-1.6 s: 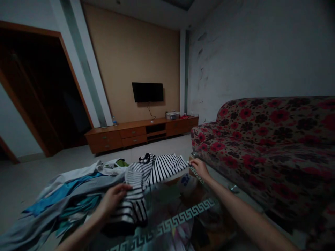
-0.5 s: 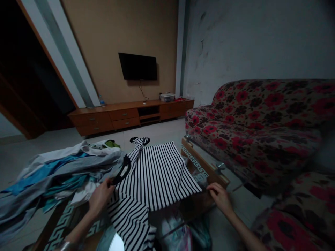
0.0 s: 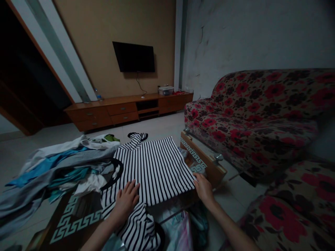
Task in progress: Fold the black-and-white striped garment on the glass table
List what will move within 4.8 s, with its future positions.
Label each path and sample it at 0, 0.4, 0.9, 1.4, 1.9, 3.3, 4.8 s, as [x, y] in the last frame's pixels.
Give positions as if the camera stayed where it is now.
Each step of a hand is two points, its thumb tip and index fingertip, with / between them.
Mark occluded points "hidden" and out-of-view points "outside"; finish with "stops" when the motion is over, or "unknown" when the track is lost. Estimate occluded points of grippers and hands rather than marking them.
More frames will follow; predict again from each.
black-and-white striped shirt: [150, 174] [153, 177] [154, 177] [153, 182] [153, 182] [146, 167] [154, 172]
left hand: [135, 194]/[139, 185] [144, 197]/[145, 187] [145, 199]/[143, 186] [147, 205]/[146, 191] [147, 166]/[146, 160] [141, 158]/[137, 154] [139, 157]/[137, 153]
right hand: [197, 181]/[193, 176] [181, 177]/[177, 171] [184, 177]/[181, 170] [184, 181]/[179, 175] [167, 158]/[165, 156] [137, 128]/[136, 125] [167, 158]/[166, 154]

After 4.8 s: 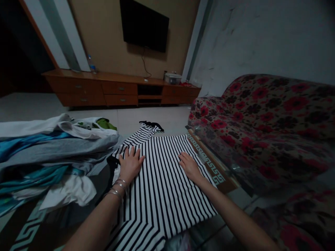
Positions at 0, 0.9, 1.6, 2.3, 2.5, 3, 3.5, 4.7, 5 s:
black-and-white striped shirt: [160, 181] [160, 181] [169, 182] [168, 182] [166, 181] [165, 189] [174, 213] [174, 213] [177, 227]
left hand: [143, 157]/[140, 150] [144, 156]/[140, 149] [165, 166]/[170, 160] [194, 183]/[195, 172] [194, 183]/[195, 173] [193, 184]/[194, 174] [193, 184]/[194, 174] [156, 249]/[166, 232] outside
right hand: [180, 163]/[178, 157] [176, 148]/[176, 141] [225, 190]/[225, 191] [225, 189]/[224, 191] [222, 186]/[222, 184] [220, 186]/[220, 185] [224, 190]/[217, 185] outside outside

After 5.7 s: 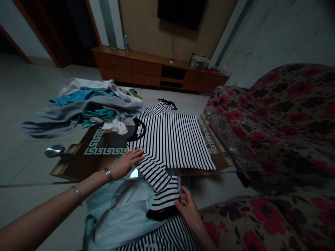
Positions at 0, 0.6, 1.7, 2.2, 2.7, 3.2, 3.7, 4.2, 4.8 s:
black-and-white striped shirt: [167, 141] [163, 142] [168, 145] [179, 155] [167, 141] [169, 141] [164, 140] [162, 141] [167, 140]
left hand: [129, 163]/[145, 158] [128, 164]/[144, 157] [142, 178]/[156, 172] [132, 198]/[148, 190] unknown
right hand: [177, 198]/[181, 187] [168, 215]/[163, 207] [212, 177]/[206, 172] [229, 175]/[223, 172] [204, 126]/[202, 124] [201, 129]/[200, 125] [169, 118]/[166, 117] [189, 128]/[186, 128] [201, 129]/[198, 127]

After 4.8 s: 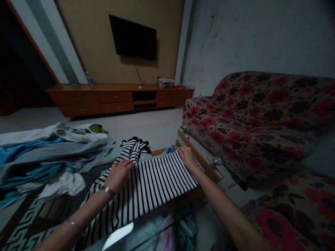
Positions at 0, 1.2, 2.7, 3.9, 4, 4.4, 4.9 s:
left hand: [126, 171]/[134, 166] [148, 178]/[152, 168] [139, 162]/[137, 163] [151, 191]/[152, 178] [151, 201]/[152, 186] [137, 224]/[133, 205] outside

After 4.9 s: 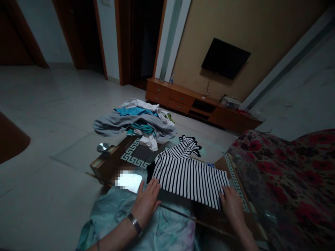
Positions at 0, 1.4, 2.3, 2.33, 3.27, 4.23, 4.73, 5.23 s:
black-and-white striped shirt: [186, 176] [182, 176] [184, 183] [185, 183] [184, 184] stops
left hand: [159, 199]/[163, 186] [147, 186]/[153, 182] [166, 183]/[166, 170] [166, 184]/[167, 171] [182, 181]/[183, 167] [173, 173]/[172, 160] stops
right hand: [220, 193]/[218, 187] [148, 168]/[148, 164] [199, 166]/[198, 166] [200, 168]/[200, 167] [187, 141]/[189, 140] [189, 152]/[187, 151] [190, 143]/[191, 143] [186, 139]/[185, 138]

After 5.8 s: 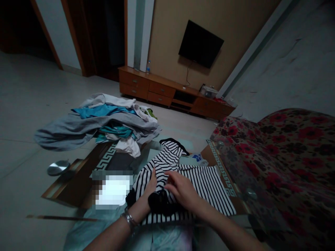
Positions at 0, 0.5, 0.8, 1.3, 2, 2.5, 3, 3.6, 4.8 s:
black-and-white striped shirt: [178, 187] [176, 184] [176, 186] [175, 187] [174, 186] [176, 185] [178, 184] [184, 193] [179, 193]
left hand: [159, 184]/[155, 167] [162, 182]/[164, 168] [174, 188]/[173, 172] [174, 187]/[172, 172] [173, 186]/[172, 172] [172, 185]/[172, 172] [172, 187]/[175, 175] [169, 192]/[171, 187] [150, 194]/[158, 187]
right hand: [166, 185]/[164, 175] [172, 197]/[159, 184] [178, 142]/[171, 138] [168, 141]/[166, 138] [170, 139]/[171, 135] unknown

